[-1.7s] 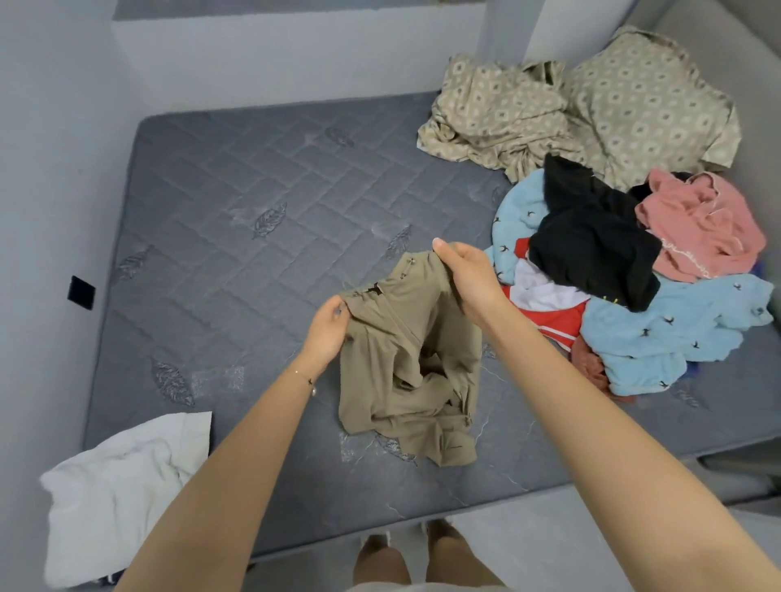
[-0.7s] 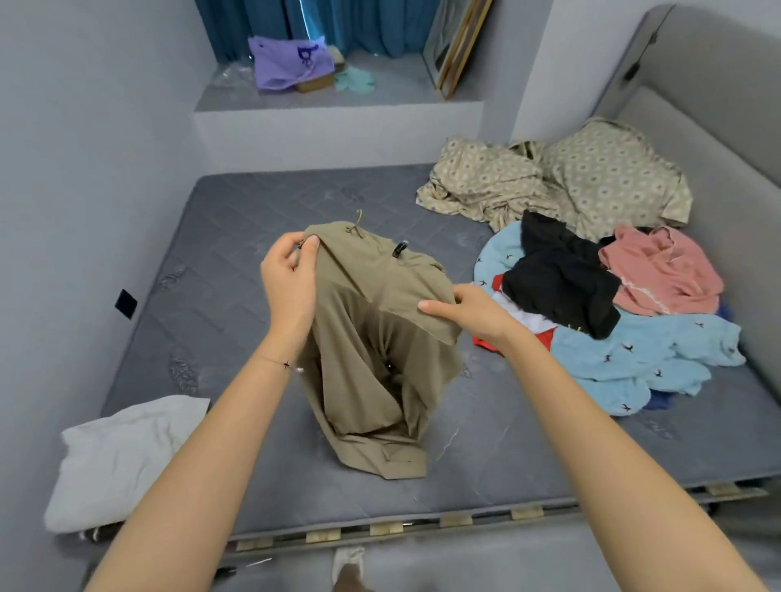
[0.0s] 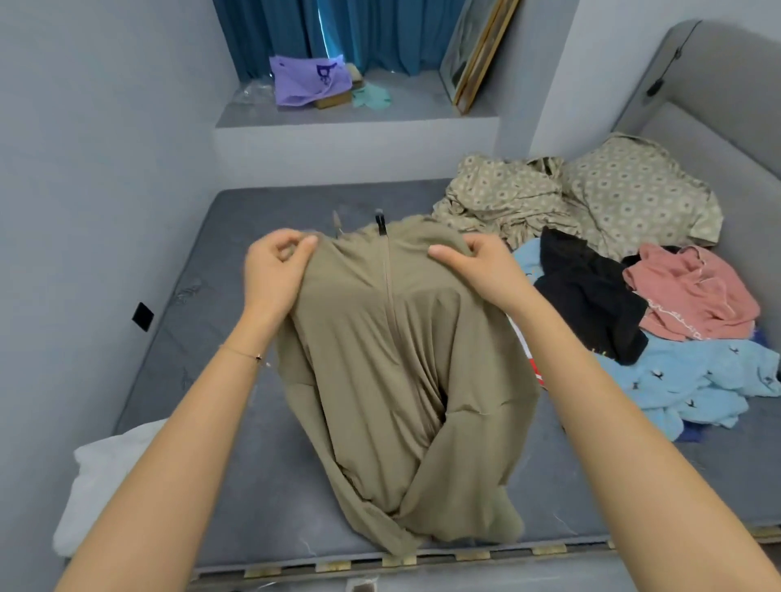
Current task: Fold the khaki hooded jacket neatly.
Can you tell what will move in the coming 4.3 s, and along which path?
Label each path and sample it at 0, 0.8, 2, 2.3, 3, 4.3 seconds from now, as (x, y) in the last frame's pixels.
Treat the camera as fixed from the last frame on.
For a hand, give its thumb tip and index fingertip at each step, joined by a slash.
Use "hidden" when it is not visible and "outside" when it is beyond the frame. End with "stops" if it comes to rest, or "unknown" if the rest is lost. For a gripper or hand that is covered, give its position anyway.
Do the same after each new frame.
khaki hooded jacket: (403, 378) (385, 366) (400, 393) (411, 385) (438, 362) (451, 356)
left hand: (312, 237)/(315, 244) (352, 295)/(347, 292) (433, 356)/(422, 353) (447, 357)/(454, 342) (477, 331)/(479, 332) (519, 337)/(517, 340)
right hand: (429, 248)/(437, 268) (407, 298)/(416, 294) (461, 365)/(460, 368) (461, 356)/(459, 358) (508, 350)/(514, 358) (533, 361)/(536, 362)

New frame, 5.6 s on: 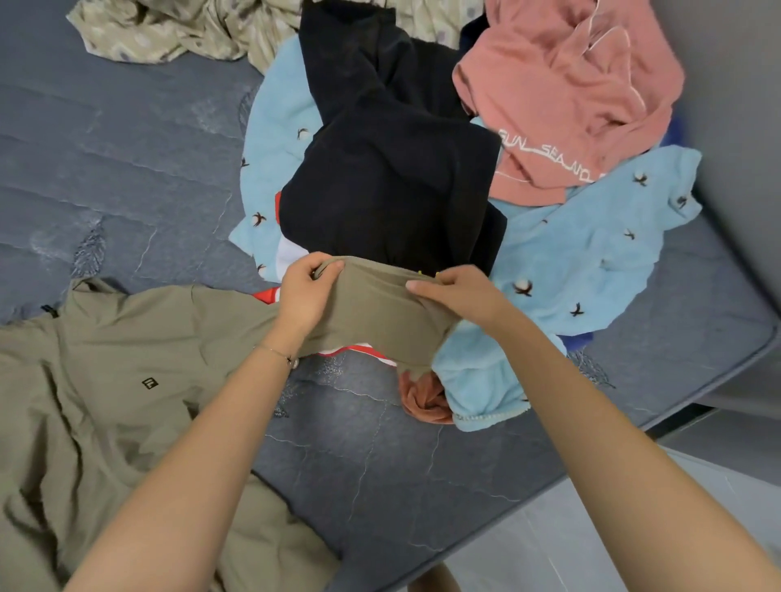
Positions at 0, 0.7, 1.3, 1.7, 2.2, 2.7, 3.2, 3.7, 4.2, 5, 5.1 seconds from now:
khaki hooded jacket: (122, 439) (135, 436) (63, 509) (18, 548) (32, 520) (60, 506) outside outside outside outside outside
left hand: (338, 263)/(344, 270) (331, 260)/(325, 246) (187, 384)/(159, 352) outside outside outside outside outside outside outside outside
right hand: (401, 286)/(445, 296) (474, 249)/(473, 240) (231, 369)/(248, 320) (3, 495)/(34, 433) outside outside outside outside outside outside outside

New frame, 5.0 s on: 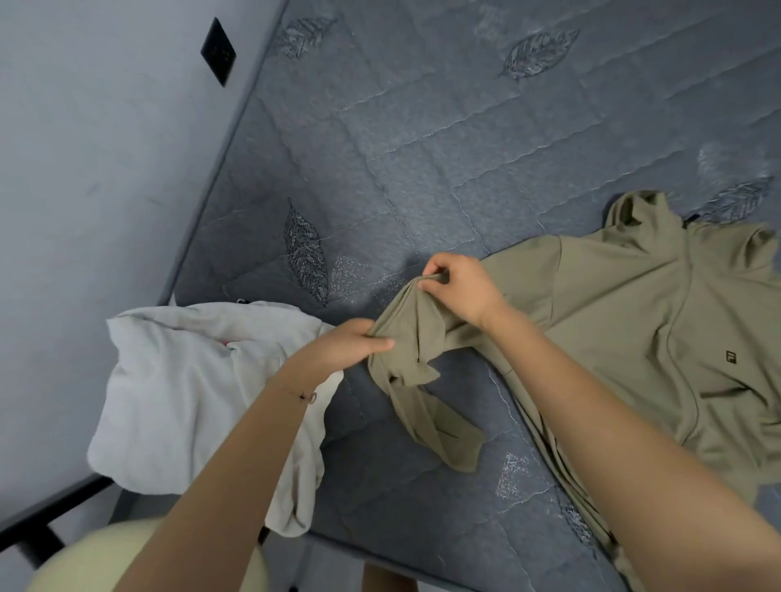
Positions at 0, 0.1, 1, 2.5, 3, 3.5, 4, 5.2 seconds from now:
khaki hooded jacket: (659, 385) (657, 385) (639, 401) (719, 425) (728, 427) (690, 414) (699, 446) (711, 512)
left hand: (393, 344)/(397, 339) (380, 323)/(388, 322) (299, 308)/(281, 319) (542, 355)/(530, 301) (697, 472)/(677, 413) (671, 556)/(661, 515) (581, 581)/(614, 550) outside
right hand: (419, 285)/(423, 283) (406, 296)/(403, 287) (325, 289)/(327, 288) (581, 366)/(611, 318) (729, 475)/(760, 426) (695, 551)/(717, 510) outside/(754, 558) outside

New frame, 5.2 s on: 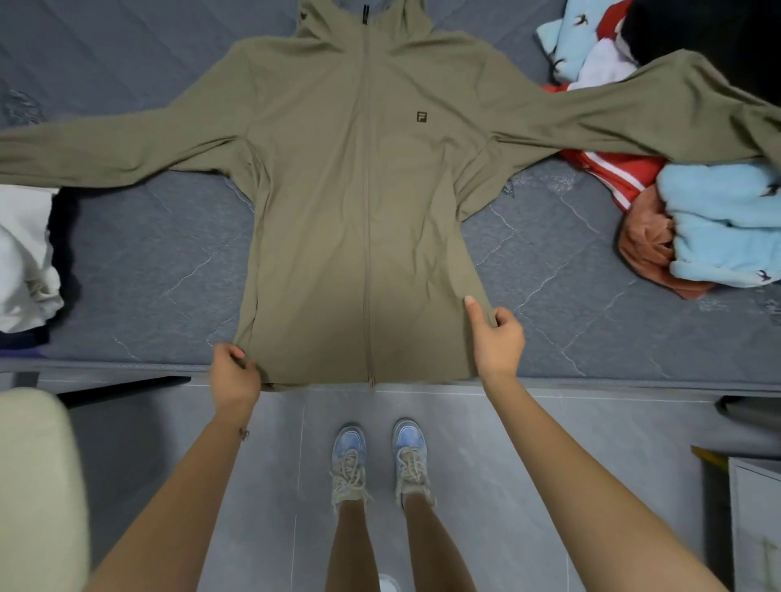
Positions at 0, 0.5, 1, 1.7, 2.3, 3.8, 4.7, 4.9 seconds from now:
khaki hooded jacket: (364, 195) (369, 191) (374, 184) (388, 136) (498, 76) (360, 150) (329, 134) (300, 114)
left hand: (244, 370)/(245, 356) (342, 326)/(326, 295) (389, 283)/(372, 243) (475, 145)/(468, 96) (698, 115)/(694, 72) (311, 51)/(311, 64) (208, 92)/(191, 69) (147, 91)/(123, 63)
right hand: (469, 300)/(487, 330) (483, 330)/(486, 340) (464, 292)/(494, 273) (539, 127)/(583, 94) (773, 124)/outside (368, 118)/(386, 102) (256, 80)/(277, 44) (196, 78)/(213, 34)

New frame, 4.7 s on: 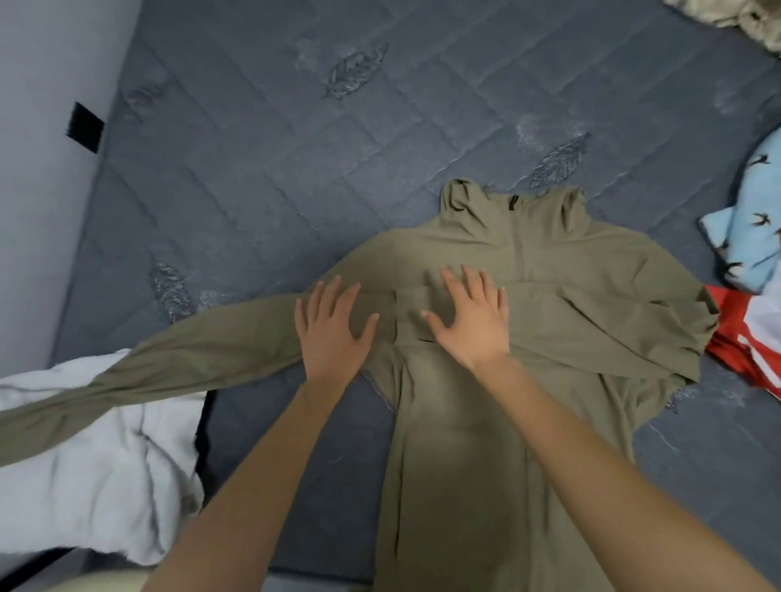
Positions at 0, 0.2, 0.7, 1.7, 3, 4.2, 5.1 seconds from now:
khaki hooded jacket: (506, 385) (491, 385) (392, 393) (362, 407) (492, 393) (531, 371) (522, 341)
left hand: (373, 317)/(354, 287) (319, 327)/(296, 292) (107, 375)/(87, 345) (49, 453)/(60, 445) (347, 313)/(351, 308) (492, 317)/(486, 278) (468, 233)/(449, 202)
right hand: (425, 310)/(446, 266) (370, 317)/(388, 266) (183, 363)/(190, 299) (146, 408)/(154, 396) (365, 349)/(362, 328) (680, 328)/(683, 316) (552, 219)/(597, 190)

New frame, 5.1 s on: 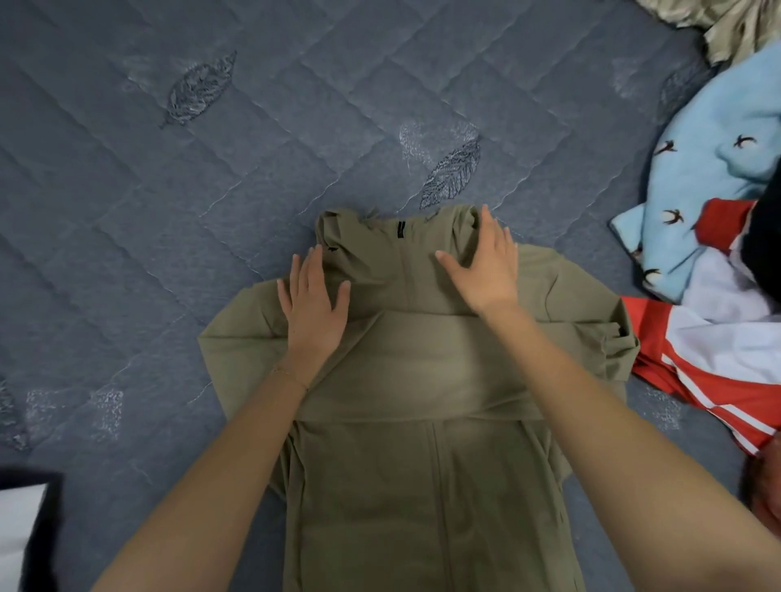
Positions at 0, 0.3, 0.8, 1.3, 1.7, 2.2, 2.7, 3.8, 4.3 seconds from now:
khaki hooded jacket: (421, 403) (419, 392) (415, 391) (411, 368) (417, 375) (418, 380) (423, 412) (430, 468) (424, 496)
left hand: (343, 279)/(316, 244) (316, 239)/(314, 239) (327, 233)/(329, 237) (303, 169)/(321, 159) (334, 185)/(359, 208) (347, 219)/(356, 220) (346, 290)/(351, 316) (398, 427)/(390, 365) (394, 481)/(383, 425)
right hand: (439, 250)/(488, 208) (476, 205)/(474, 222) (436, 247)/(445, 264) (468, 156)/(466, 166) (489, 167)/(485, 194) (443, 223)/(439, 229) (452, 318)/(442, 293) (443, 437)/(439, 398) (448, 482)/(476, 422)

